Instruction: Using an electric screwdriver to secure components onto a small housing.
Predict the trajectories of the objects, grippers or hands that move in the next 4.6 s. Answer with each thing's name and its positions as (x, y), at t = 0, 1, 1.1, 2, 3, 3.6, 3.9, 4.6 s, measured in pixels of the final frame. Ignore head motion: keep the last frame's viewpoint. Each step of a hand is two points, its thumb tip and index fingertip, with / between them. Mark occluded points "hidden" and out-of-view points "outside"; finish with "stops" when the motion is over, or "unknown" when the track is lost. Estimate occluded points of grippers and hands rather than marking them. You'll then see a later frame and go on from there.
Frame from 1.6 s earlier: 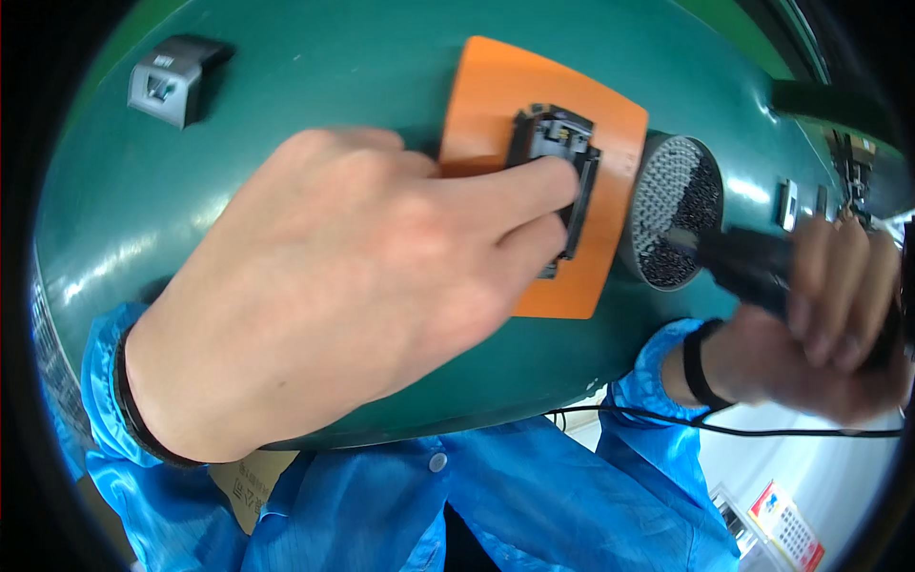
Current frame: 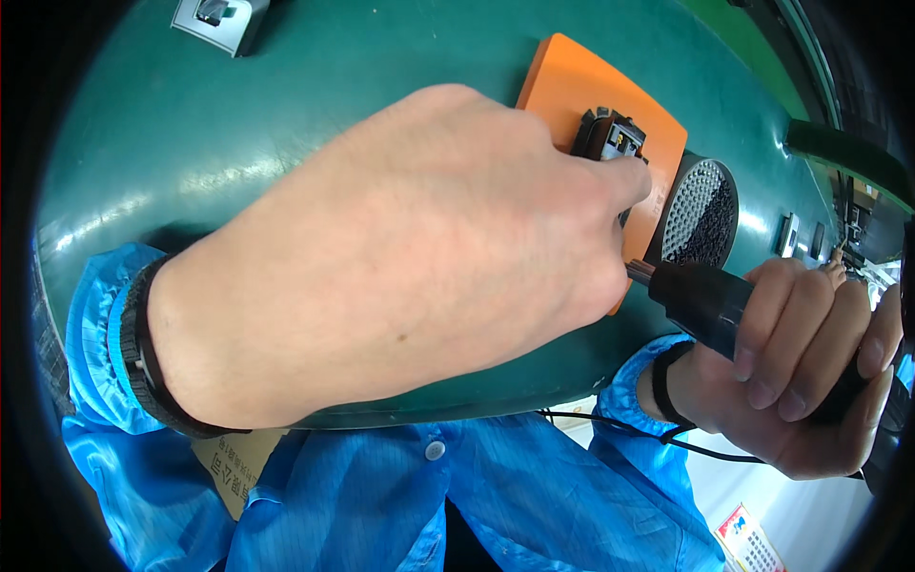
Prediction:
black electric screwdriver: (743, 320) (755, 345) (755, 342) (755, 327) (769, 346) (766, 330) stops
left hand: (575, 280)/(568, 231) (542, 265)/(535, 240) (542, 264)/(534, 240) (517, 271)/(531, 231) (549, 281)/(544, 235) (550, 254)/(526, 226) (550, 253)/(527, 227) (519, 276)/(542, 211)
right hand: (842, 404)/(847, 358) (863, 451)/(873, 396) (864, 449)/(874, 394) (876, 418)/(873, 369) (868, 423)/(867, 382) (877, 369)/(862, 362) (880, 381)/(866, 371) (878, 418)/(877, 374)

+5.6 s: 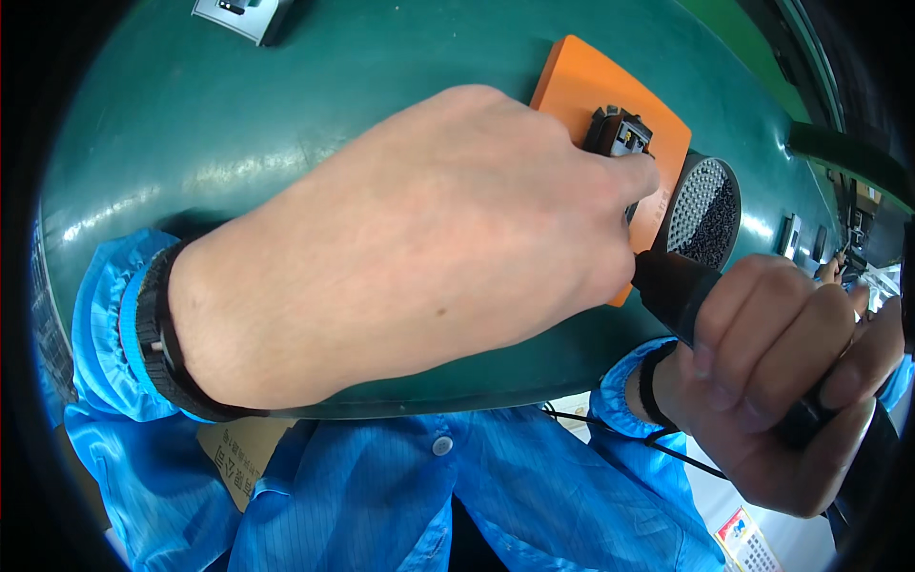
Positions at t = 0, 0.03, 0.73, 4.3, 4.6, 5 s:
black electric screwdriver: (736, 332) (736, 331) (811, 313) (829, 304) (809, 271) (814, 267)
small black plastic housing: (619, 160) (619, 161) (585, 181) (589, 185) (572, 169) (590, 164)
left hand: (544, 269)/(550, 226) (543, 269)/(548, 226) (488, 301)/(560, 200) (484, 304)/(554, 213) (501, 300)/(549, 178) (527, 298)/(568, 170)
right hand: (831, 430)/(838, 364) (834, 428)/(840, 360) (893, 375)/(890, 344) unknown

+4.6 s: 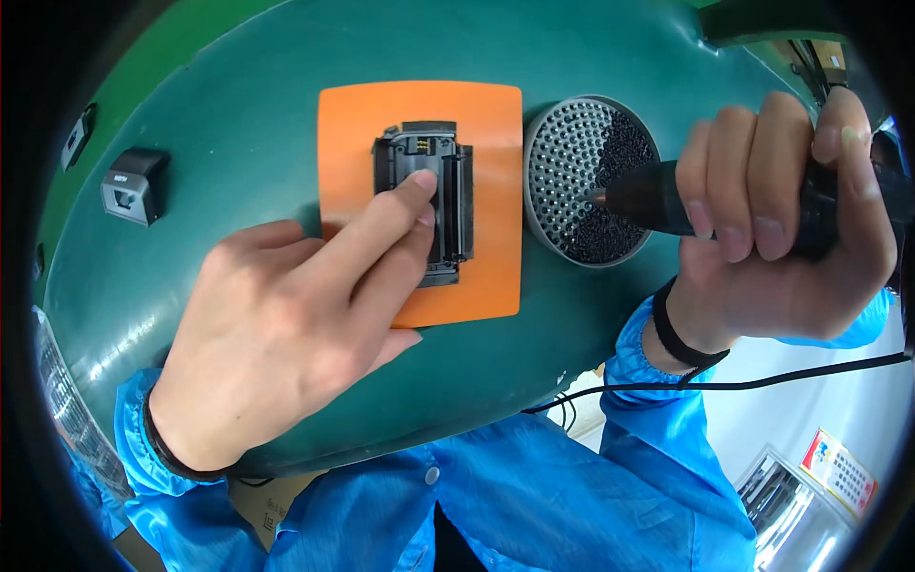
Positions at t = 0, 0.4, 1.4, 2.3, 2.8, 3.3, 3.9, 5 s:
black electric screwdriver: (729, 200) (734, 192) (579, 72) (550, 83) outside (801, 129) (815, 148) (816, 176)
small black plastic housing: (425, 203) (437, 191) (447, 172) (450, 170) (468, 164) (431, 176) hidden hidden
small black plastic housing: hidden hidden hidden hidden (119, 62) (119, 62) hidden (454, 182)
left hand: (405, 344)/(402, 223) (423, 336)/(414, 209) (406, 273)/(418, 239) (398, 275)/(414, 238) (425, 270)/(432, 224) (350, 236)/(345, 232) outside (368, 217)/(398, 193)

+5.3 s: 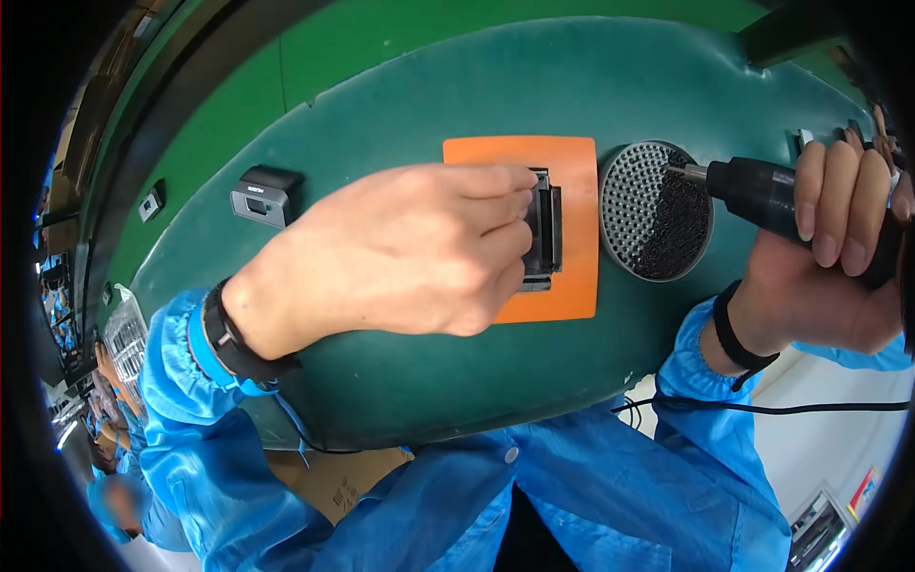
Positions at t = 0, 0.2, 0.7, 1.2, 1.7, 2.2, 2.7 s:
black electric screwdriver: (808, 207) (805, 202) (727, 170) (707, 153) (699, 142) (702, 130) (623, 134)
small black plastic housing: (532, 229) (528, 228) (524, 224) (527, 224) (537, 220) (524, 213) (510, 209)
left hand: (463, 259)/(484, 238) (467, 268)/(489, 244) (490, 329)/(498, 249) (488, 329)/(507, 244) (482, 328)/(508, 250) (494, 289)/(507, 264) (493, 288)/(504, 272)
right hand: (899, 246)/(884, 207) (891, 229)/(870, 194) (841, 157)/(790, 122) (814, 111)/(758, 95) (786, 71)/(728, 75) (822, 89)/(756, 95) (754, 64)/(645, 63)

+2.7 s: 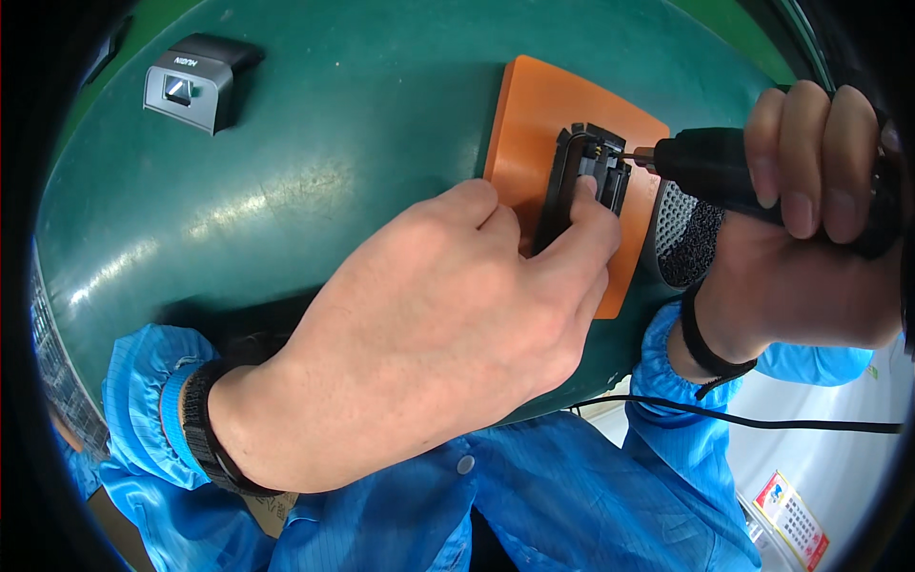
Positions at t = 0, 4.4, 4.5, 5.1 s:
black electric screwdriver: (772, 174) (826, 314) (821, 313) (788, 293)
small black plastic housing: (588, 187) (628, 217) (621, 216) (598, 213)
left hand: (493, 274)/(514, 256) (518, 315)/(596, 232) (511, 314)/(587, 232) (513, 322)/(564, 224)

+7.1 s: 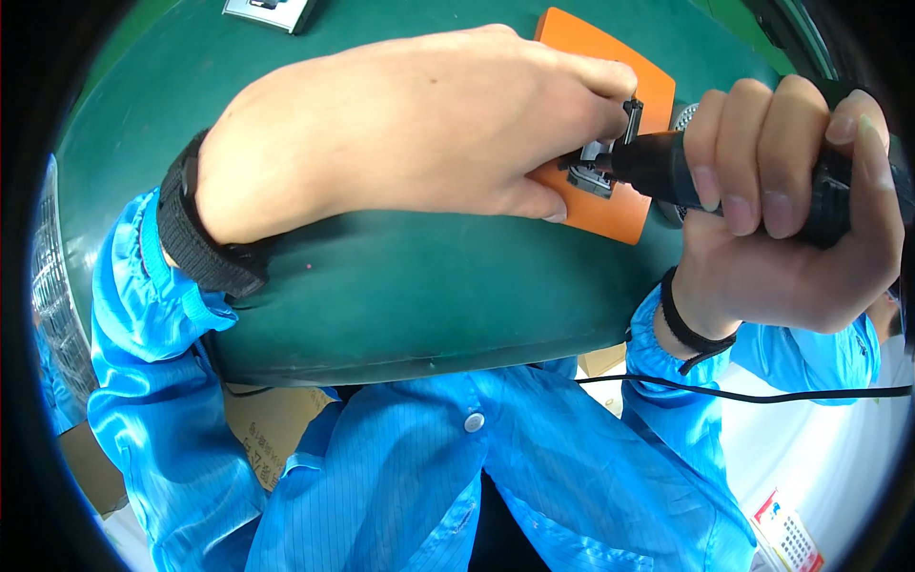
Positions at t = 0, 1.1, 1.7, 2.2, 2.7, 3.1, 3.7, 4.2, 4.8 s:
black electric screwdriver: (729, 179) (793, 213) (781, 207) (772, 169) (757, 126) (734, 77) (870, 203) (856, 246) (873, 314)
small black plastic housing: (603, 150) (577, 134) (574, 137) (585, 127) (580, 121) (587, 121) (575, 149) outside hidden
left hand: (558, 187)/(581, 135) (458, 254)/(544, 145) (466, 255)/(539, 156) (499, 206)/(529, 173) (499, 210)/(521, 185) (501, 215)/(524, 183) (496, 184)/(527, 156) outside outside
right hand: (876, 184)/(828, 136) (883, 235)/(864, 197) (879, 216)/(853, 177) unknown

